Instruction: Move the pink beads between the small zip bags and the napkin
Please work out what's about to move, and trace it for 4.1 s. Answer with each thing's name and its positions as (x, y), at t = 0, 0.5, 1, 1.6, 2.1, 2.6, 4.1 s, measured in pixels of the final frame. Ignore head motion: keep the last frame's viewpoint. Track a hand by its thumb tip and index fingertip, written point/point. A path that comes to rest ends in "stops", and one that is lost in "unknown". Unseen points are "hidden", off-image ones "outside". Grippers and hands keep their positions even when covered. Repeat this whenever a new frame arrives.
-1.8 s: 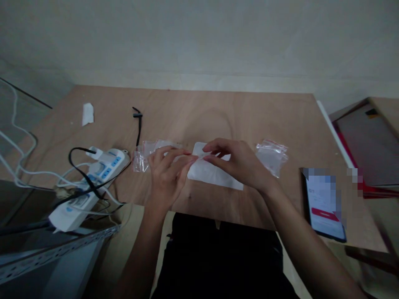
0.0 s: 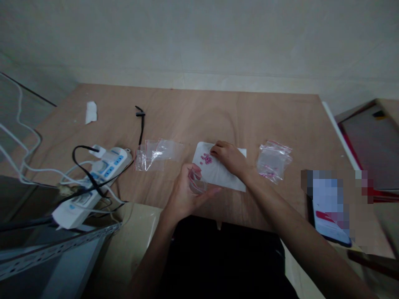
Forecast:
small clear zip bag: (197, 183) (200, 182) (203, 177) (218, 184) (219, 187) (218, 179) (224, 195)
pinch of pink beads: (211, 153) (213, 151) hidden hidden hidden hidden (234, 193)
left hand: (216, 188)/(199, 173) (214, 185)/(203, 172) (224, 188)/(208, 167) (222, 179)/(218, 176) (220, 181)/(221, 184) (210, 169)/(210, 172) (218, 188)/(227, 193)
right hand: (213, 152)/(211, 155) (213, 151)/(210, 154) (207, 186)/(207, 192) (224, 180)/(224, 163) (223, 182)/(231, 171) (229, 175)/(231, 170) (236, 189)/(227, 188)

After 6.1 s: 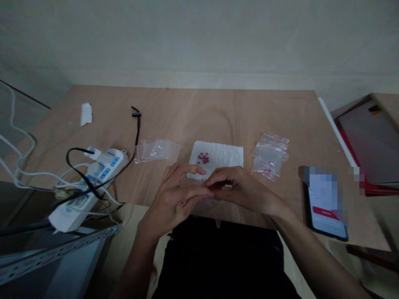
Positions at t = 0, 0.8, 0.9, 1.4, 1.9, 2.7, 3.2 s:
small clear zip bag: (209, 198) (191, 190) (191, 191) (189, 185) (191, 174) (205, 184) (218, 187)
pinch of pink beads: hidden hidden hidden (205, 157) (204, 155) (213, 174) (224, 199)
left hand: (204, 194)/(212, 194) (199, 189)/(194, 185) (198, 189)/(192, 185) (197, 184)/(192, 179) (198, 174)/(193, 171) (217, 188)/(203, 171) (212, 178)/(208, 181)
right hand: (209, 193)/(202, 195) (212, 163)/(205, 158) (209, 161)/(202, 156) (209, 156)/(206, 158) (208, 152)/(206, 155) (209, 185)/(208, 187) (224, 176)/(233, 162)

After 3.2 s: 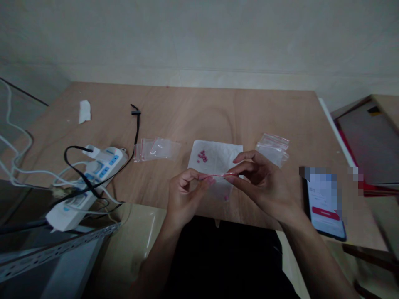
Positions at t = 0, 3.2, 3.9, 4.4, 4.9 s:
small clear zip bag: (219, 187) (270, 150) stops
small clear zip bag: hidden (202, 151) (221, 181) (215, 193) (182, 188)
left hand: (213, 178)/(209, 181) (226, 202)/(233, 210) (219, 177)/(219, 189) (223, 203)/(218, 170) (194, 184)/(185, 179)
right hand: (225, 176)/(234, 162) (208, 159)/(212, 162) (223, 176)/(221, 175) (214, 192)/(210, 188) (202, 162)/(204, 156)

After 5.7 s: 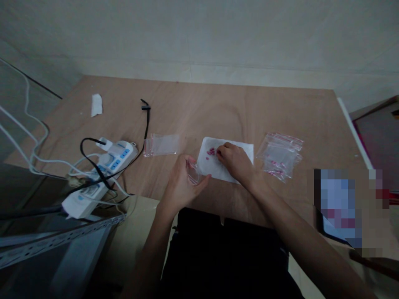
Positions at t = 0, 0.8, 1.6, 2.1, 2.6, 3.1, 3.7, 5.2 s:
small clear zip bag: (193, 173) (214, 171) (228, 174) (233, 171) (228, 178) (263, 168) (285, 151) (285, 151)
small clear zip bag: (163, 145) (163, 145) (163, 145) (163, 145) (163, 145) (163, 145) (172, 145) (193, 185)
pinch of pink beads: (217, 153) hidden (228, 187) hidden hidden hidden hidden hidden
left hand: (207, 174)/(195, 163) (226, 173)/(216, 156) (222, 165)/(218, 158) (225, 169)/(222, 170) (232, 178)/(230, 179) (193, 158)/(200, 166) (163, 144)/(163, 142) (200, 183)/(195, 178)
right hand: (219, 152)/(217, 155) (213, 169)/(207, 170) (238, 168)/(234, 168) (237, 169)/(243, 153) (237, 174)/(242, 156) (275, 159)/(281, 154) (284, 141)/(300, 127) (212, 150)/(205, 152)

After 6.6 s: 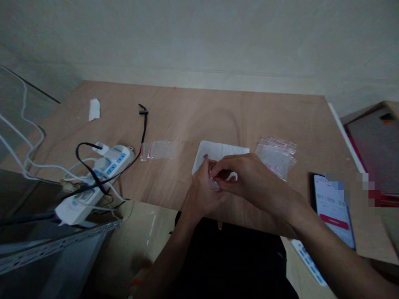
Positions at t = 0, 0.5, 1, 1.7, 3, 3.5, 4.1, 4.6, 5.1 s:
small clear zip bag: (213, 179) (219, 194) (213, 193) (225, 190) (226, 188) (228, 188) (228, 190) stops
left hand: (231, 184)/(220, 173) (232, 204)/(218, 181) (199, 189)/(207, 185) (218, 184)/(218, 189) (220, 189)/(219, 187) (221, 188)/(220, 186) (225, 190)/(225, 188) (229, 193)/(227, 191) (228, 189)/(230, 191)
right hand: (217, 179)/(211, 181) (225, 199)/(228, 203) (210, 212)/(210, 190) (234, 184)/(241, 169) (232, 186)/(233, 189) (237, 187)/(235, 187) (236, 189)/(234, 191) (228, 192)/(227, 191) (232, 188)/(228, 190)

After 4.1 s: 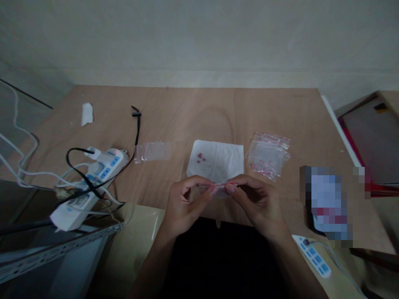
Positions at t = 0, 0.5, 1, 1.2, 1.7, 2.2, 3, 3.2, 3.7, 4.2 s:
small clear zip bag: (220, 189) (219, 189) (219, 192) (219, 189) (276, 148) (268, 153) stops
small clear zip bag: (154, 151) (154, 151) (154, 151) (154, 151) (154, 151) (174, 153) (204, 196) (189, 191) (178, 191) (183, 186)
left hand: (216, 189)/(216, 188) (220, 192)/(218, 190) (219, 189)/(221, 191) (214, 186)/(225, 190) (149, 154)/(142, 151) (170, 154)/(175, 151) (219, 208)/(208, 169) (201, 187)/(196, 178) (191, 188)/(185, 180) (193, 183)/(186, 176)
right hand: (227, 188)/(224, 190) (219, 191)/(217, 190) (223, 187)/(219, 189) (229, 185)/(218, 186) (291, 136)/(294, 138) (246, 139)/(240, 136) (205, 196)/(199, 191) (204, 166)/(199, 166) (204, 157)/(198, 152) (202, 153)/(200, 155)

